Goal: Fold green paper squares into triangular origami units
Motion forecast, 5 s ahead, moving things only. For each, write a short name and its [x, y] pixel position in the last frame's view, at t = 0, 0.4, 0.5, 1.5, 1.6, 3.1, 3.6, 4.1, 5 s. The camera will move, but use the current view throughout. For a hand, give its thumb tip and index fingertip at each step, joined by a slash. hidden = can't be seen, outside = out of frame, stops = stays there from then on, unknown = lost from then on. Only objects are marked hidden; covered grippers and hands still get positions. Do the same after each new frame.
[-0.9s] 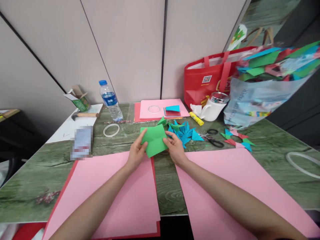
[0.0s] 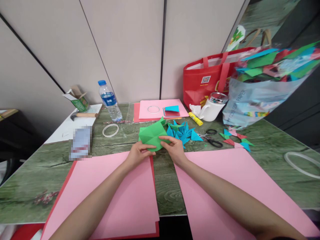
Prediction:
left hand: [155, 153]/[156, 147] [152, 146]/[150, 139] [151, 145]/[150, 142] [151, 146]/[149, 141] [151, 146]/[149, 141] [151, 145]/[148, 143] [151, 145]/[146, 147] [151, 146]/[149, 142] [149, 144]/[146, 141]
right hand: [162, 142]/[159, 138] [157, 146]/[157, 138] [156, 147]/[157, 137] [156, 147]/[164, 132] [156, 147]/[160, 138] [156, 146]/[159, 142] [156, 146]/[159, 143] [154, 148]/[159, 141] [155, 148]/[157, 140]

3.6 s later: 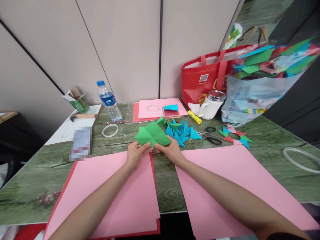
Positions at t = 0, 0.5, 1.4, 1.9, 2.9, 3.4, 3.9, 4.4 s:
left hand: [151, 144]/[145, 146] [151, 145]/[149, 141] [149, 143]/[146, 140] [151, 144]/[148, 141] [148, 142]/[144, 133] [146, 142]/[146, 140] [147, 142]/[148, 135] [148, 143]/[149, 136]
right hand: [156, 145]/[159, 141] [154, 147]/[158, 140] [154, 147]/[156, 139] [156, 146]/[158, 141] [159, 141]/[160, 140] [156, 145]/[157, 139] [160, 146]/[152, 142] [153, 148]/[153, 148]

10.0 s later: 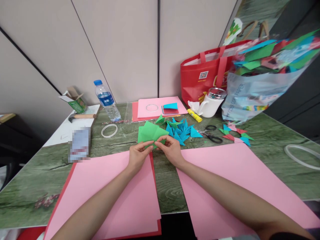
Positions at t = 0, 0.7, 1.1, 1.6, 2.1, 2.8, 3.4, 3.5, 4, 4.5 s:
left hand: [154, 146]/[153, 143] [151, 146]/[150, 139] [151, 145]/[149, 138] [153, 149]/[152, 139] [151, 149]/[152, 137] [150, 144]/[150, 139] [146, 141]/[146, 134] [145, 141]/[145, 134] [148, 143]/[147, 133] [152, 146]/[152, 135]
right hand: [157, 142]/[158, 142] [158, 145]/[161, 139] [159, 143]/[157, 141] [156, 145]/[154, 145] [156, 145]/[153, 144] [161, 140]/[159, 138] [159, 148]/[151, 144] [158, 149]/[151, 144] [152, 155]/[153, 151] [156, 145]/[161, 145]

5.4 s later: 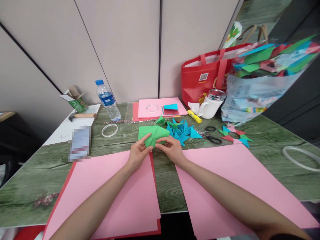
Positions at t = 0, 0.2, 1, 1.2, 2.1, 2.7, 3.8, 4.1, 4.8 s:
green paper square: [155, 136] [156, 136] [155, 136] [155, 136] [155, 136] [155, 136] [155, 137] [155, 137] [157, 144]
right hand: [156, 145]/[156, 142] [156, 146]/[156, 143] [156, 146]/[157, 143] [156, 145]/[156, 143] [156, 146]/[157, 142] [156, 145]/[156, 143] [158, 146]/[162, 141] [160, 144]/[163, 139] [165, 141]/[159, 140]

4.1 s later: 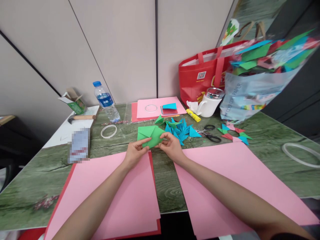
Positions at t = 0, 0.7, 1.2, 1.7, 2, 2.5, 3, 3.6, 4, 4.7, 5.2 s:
green paper square: [154, 137] [155, 145] [152, 142] [151, 142] [150, 143] [150, 140] stops
left hand: [150, 147]/[151, 140] [147, 147]/[150, 143] [146, 141]/[145, 132] [148, 144]/[146, 134] [150, 146]/[148, 135] [149, 145]/[148, 135] [153, 149]/[150, 136] [152, 148]/[149, 136] [152, 147]/[149, 136] [152, 147]/[151, 139] [152, 148]/[152, 142]
right hand: [159, 145]/[162, 139] [164, 141]/[158, 140] [163, 142]/[156, 140] [154, 152]/[151, 144] [152, 157]/[150, 148] [152, 151]/[154, 149] [154, 147]/[159, 146] [155, 145]/[158, 143] [155, 145]/[156, 143] stops

